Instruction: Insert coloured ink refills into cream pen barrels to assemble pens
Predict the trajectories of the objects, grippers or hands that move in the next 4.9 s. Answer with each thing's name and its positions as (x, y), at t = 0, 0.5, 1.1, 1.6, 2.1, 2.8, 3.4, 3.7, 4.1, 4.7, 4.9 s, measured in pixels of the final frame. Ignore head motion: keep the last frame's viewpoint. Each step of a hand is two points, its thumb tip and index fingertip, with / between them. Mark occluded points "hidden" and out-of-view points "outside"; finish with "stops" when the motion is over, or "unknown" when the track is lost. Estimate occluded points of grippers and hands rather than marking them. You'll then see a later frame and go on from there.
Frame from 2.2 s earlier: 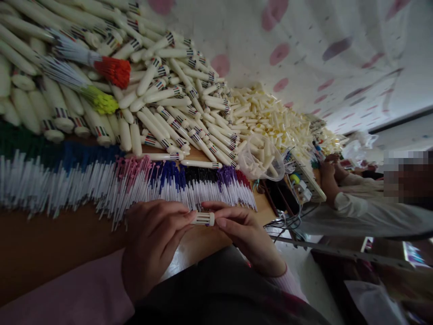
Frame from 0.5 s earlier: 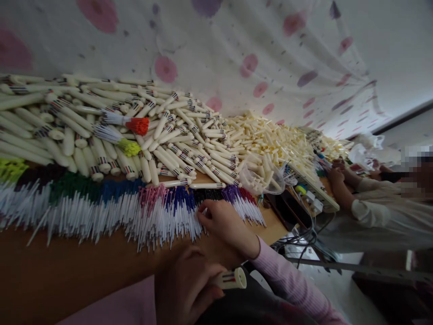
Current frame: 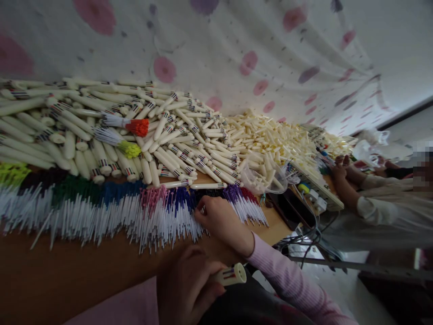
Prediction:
cream pen barrel: (225, 276) (218, 273) (214, 253) (215, 264) (216, 265) (208, 264) (208, 260) (209, 257) (211, 257) (213, 251) (213, 250)
dark blue ink refill: hidden hidden (280, 232) (257, 282) (241, 271) (238, 259) (236, 256) (237, 253) (234, 253) hidden hidden
left hand: (222, 285)/(227, 273) (217, 279)/(220, 267) (209, 257)/(212, 248) (209, 259)/(220, 252) (212, 261)/(217, 254) (203, 263)/(208, 257) (203, 259)/(209, 253) (202, 257)/(208, 253) (204, 256)/(211, 254) (206, 252)/(211, 251) (203, 253)/(208, 250)
right hand: (200, 209)/(199, 210) (204, 209)/(202, 211) (273, 224)/(269, 226) (255, 285)/(248, 283) (241, 270)/(236, 274) (230, 267)/(229, 264) (233, 262)/(229, 257) (232, 261)/(227, 253) (239, 255)/(231, 259) (230, 244)/(230, 246) (231, 245)/(227, 243)

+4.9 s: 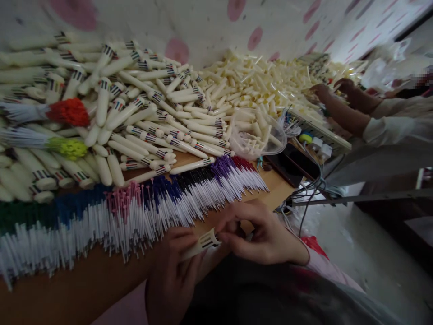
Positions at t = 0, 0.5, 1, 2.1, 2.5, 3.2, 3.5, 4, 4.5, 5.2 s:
cream pen barrel: (202, 245) (203, 243) (204, 241) (203, 240) (203, 240) (202, 245) (203, 250) (217, 252) (225, 250) (218, 250)
left hand: (195, 246)/(198, 243) (194, 249)/(198, 242) (194, 247)/(198, 241) (194, 245)/(197, 241) (194, 244)/(198, 241) (200, 250)/(200, 242) (203, 265)/(208, 251) (213, 276)/(216, 253) (219, 271)/(219, 247) (212, 271)/(214, 251)
right hand: (220, 237)/(216, 236) (226, 239)/(219, 237) (224, 239)/(219, 239) (220, 233)/(216, 236) (218, 234)/(219, 238) (225, 229)/(219, 237) (208, 211)/(209, 222) (153, 217)/(151, 214) (160, 211)/(162, 211) (154, 204)/(160, 210)

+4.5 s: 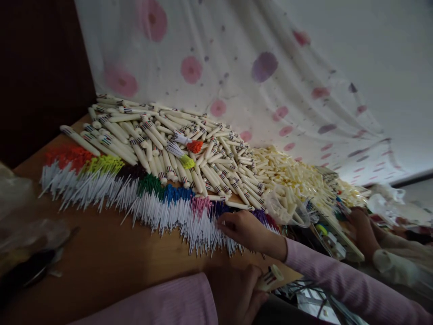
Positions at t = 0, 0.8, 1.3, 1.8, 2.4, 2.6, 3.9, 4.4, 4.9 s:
cream pen barrel: (267, 281) (264, 275) (253, 270) (250, 269) (258, 270) (254, 269) (248, 259) (257, 268) (254, 265)
pink ink refill: hidden hidden (270, 229) (322, 278) (305, 273) (298, 272) (276, 241) (291, 277) (284, 261)
left hand: (262, 295)/(258, 279) (259, 291)/(257, 278) (249, 275)/(250, 266) (245, 271)/(253, 259) (253, 272)/(259, 258) (250, 270)/(256, 257) (244, 265)/(250, 260) (255, 271)/(259, 258) (252, 266)/(254, 257)
right hand: (220, 226)/(217, 228) (217, 219)/(222, 225) (264, 217)/(264, 222) (317, 274)/(307, 272) (312, 274)/(294, 271) (302, 272)/(291, 271) (272, 250)/(274, 252) (291, 276)/(284, 272) (292, 275)/(290, 265)

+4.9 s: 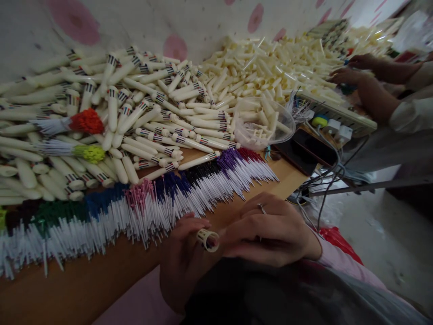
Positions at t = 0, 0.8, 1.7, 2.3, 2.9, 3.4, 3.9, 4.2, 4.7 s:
cream pen barrel: (205, 238) (203, 226) (206, 223) (217, 227) (227, 245) (228, 242) (224, 240) stops
left hand: (206, 238)/(203, 229) (197, 232)/(196, 229) (200, 224)/(199, 224) (211, 230)/(218, 221) (220, 250)/(226, 243) (221, 250)/(225, 241) (218, 246)/(223, 242) (217, 245)/(223, 242) unknown
right hand: (227, 258)/(221, 245) (221, 227)/(221, 230) (229, 227)/(224, 224) (242, 232)/(232, 229) (248, 244)/(243, 243) (246, 242)/(243, 238) (241, 237)/(239, 235) (238, 235)/(236, 232) (237, 228)/(226, 226)

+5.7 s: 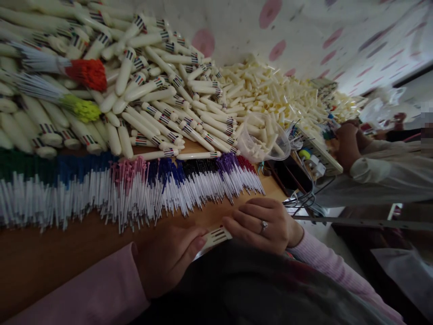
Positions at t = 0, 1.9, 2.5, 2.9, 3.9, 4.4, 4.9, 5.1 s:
cream pen barrel: (212, 238) (206, 224) (207, 238) (207, 233) (208, 229) (207, 232) (211, 223) (212, 220)
left hand: (205, 236)/(211, 248) (198, 226)/(206, 222) (196, 233)/(207, 223) (196, 229)/(207, 220) (199, 228)/(208, 221) (204, 243)/(213, 231) unknown
right hand: (232, 226)/(225, 221) (354, 321)/(300, 285) (227, 259)/(225, 250) (223, 246)/(215, 237) (221, 261)/(214, 239) (184, 267)/(174, 243) (89, 164)/(102, 164) (94, 165)/(104, 165)

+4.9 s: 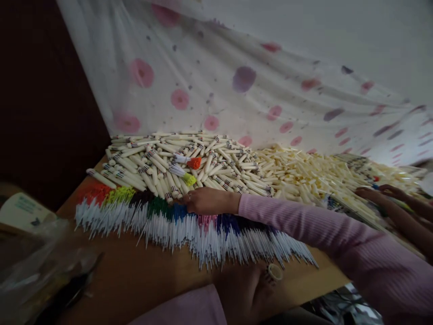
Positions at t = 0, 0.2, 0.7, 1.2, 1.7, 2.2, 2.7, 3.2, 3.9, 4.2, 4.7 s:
cream pen barrel: (271, 277) (272, 274) (270, 276) (265, 286) (262, 273) (266, 282) (265, 284) (268, 287) (263, 282) (267, 273) (266, 270)
light blue ink refill: hidden hidden hidden (249, 217) (295, 254) (358, 285) (322, 282) (319, 291) (290, 272) hidden hidden
right hand: (189, 211)/(192, 212) (190, 212)/(191, 213) (195, 207)/(200, 208) (267, 218)/(259, 221) (299, 258)/(292, 251) (406, 303)/(389, 298) (358, 309)/(346, 307) (346, 318)/(337, 316) (303, 276)/(288, 275) (293, 272)/(280, 268) (287, 275)/(281, 267)

